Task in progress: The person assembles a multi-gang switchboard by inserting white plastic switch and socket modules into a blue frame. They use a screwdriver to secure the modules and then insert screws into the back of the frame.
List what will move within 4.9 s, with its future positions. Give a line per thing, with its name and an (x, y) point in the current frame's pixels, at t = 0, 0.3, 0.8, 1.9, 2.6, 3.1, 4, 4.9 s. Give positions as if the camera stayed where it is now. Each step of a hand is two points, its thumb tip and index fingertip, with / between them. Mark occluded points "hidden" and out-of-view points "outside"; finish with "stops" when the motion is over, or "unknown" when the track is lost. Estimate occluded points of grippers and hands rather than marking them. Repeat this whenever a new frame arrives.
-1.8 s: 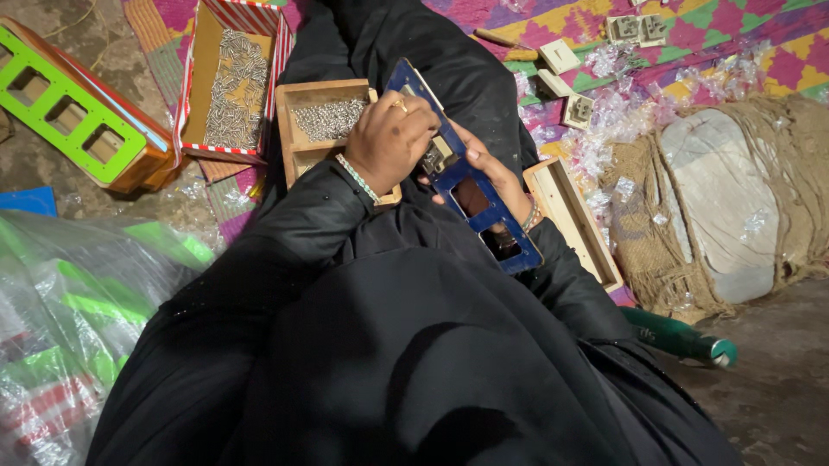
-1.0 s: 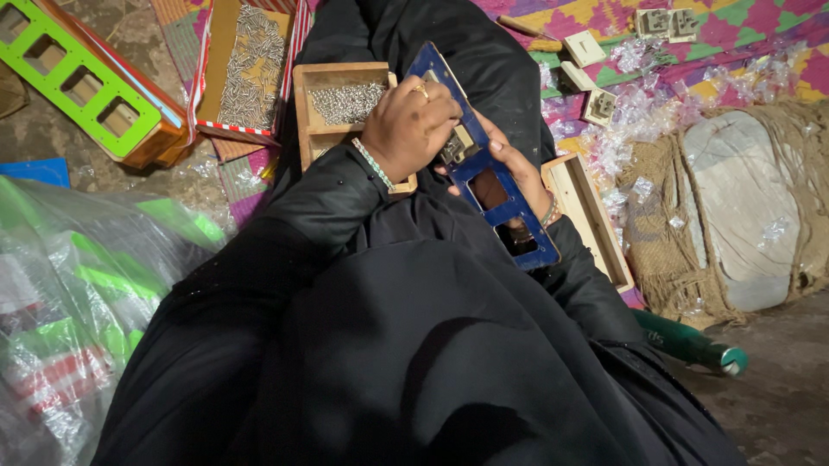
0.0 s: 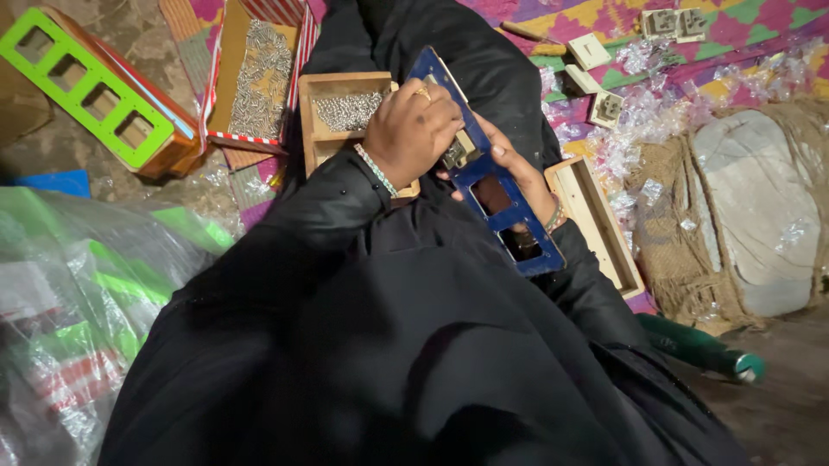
left hand: (461, 122)/(454, 116) (457, 128)/(463, 116) (457, 129)/(452, 123) (456, 128)/(456, 122) (457, 131)/(454, 123) (455, 133)/(458, 126) (435, 133)/(432, 127) (442, 149)/(441, 136)
right hand: (499, 145)/(461, 112) (508, 142)/(463, 112) (501, 146)/(454, 123) (501, 145)/(454, 126) (500, 145)/(453, 126) (501, 147)/(454, 128) (514, 141)/(455, 136) (529, 136)/(466, 130)

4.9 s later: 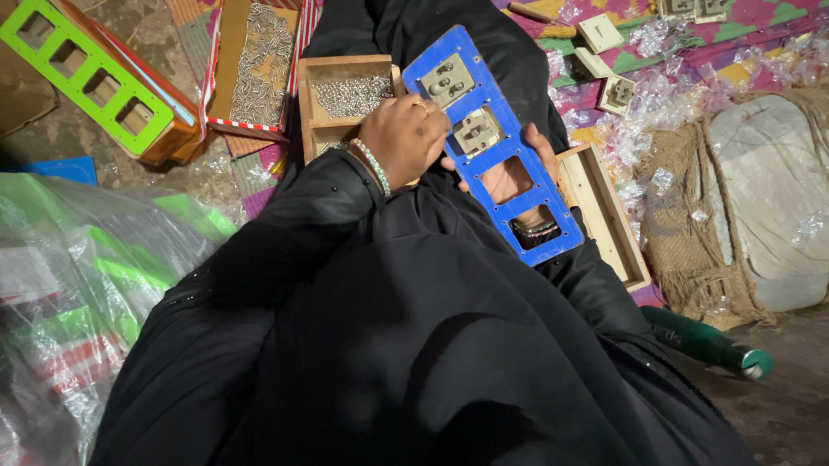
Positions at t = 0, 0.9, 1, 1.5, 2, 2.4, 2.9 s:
left hand: (445, 135)/(444, 123) (446, 131)/(442, 125) (444, 133)/(445, 128) (437, 126)/(439, 112) stops

